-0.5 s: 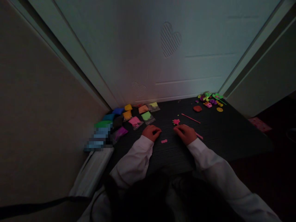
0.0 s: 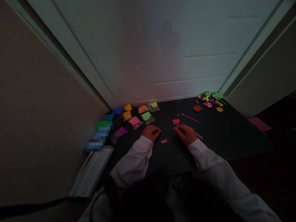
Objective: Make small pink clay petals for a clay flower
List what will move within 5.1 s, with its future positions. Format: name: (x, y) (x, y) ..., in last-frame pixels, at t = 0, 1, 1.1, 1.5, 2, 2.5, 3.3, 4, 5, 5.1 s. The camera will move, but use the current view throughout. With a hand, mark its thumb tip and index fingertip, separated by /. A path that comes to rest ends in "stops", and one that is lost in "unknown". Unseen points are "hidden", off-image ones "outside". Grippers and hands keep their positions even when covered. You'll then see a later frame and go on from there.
tiny pink clay piece: (175, 128) (174, 127) (175, 128) (174, 130) (173, 130) (173, 130) (174, 129) (172, 133) stops
right hand: (176, 129)/(174, 129) (176, 130)/(173, 127) (176, 130)/(173, 129) (175, 131)/(173, 130) (174, 131)/(176, 132) (175, 132)/(173, 130) (175, 131)/(173, 130) (173, 134)/(175, 132) stops

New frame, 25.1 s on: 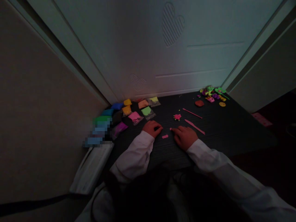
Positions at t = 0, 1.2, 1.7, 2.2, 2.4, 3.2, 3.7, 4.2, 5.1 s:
pink plastic clay knife: (195, 126) (182, 125) (176, 127) stops
left hand: (162, 128)/(162, 128) (167, 134)/(170, 129) (169, 137)/(172, 129) stops
right hand: (176, 135)/(172, 129) (184, 125)/(183, 124) (177, 128)/(178, 128) (178, 128)/(178, 128) (177, 128)/(178, 128) (177, 129)/(177, 128) stops

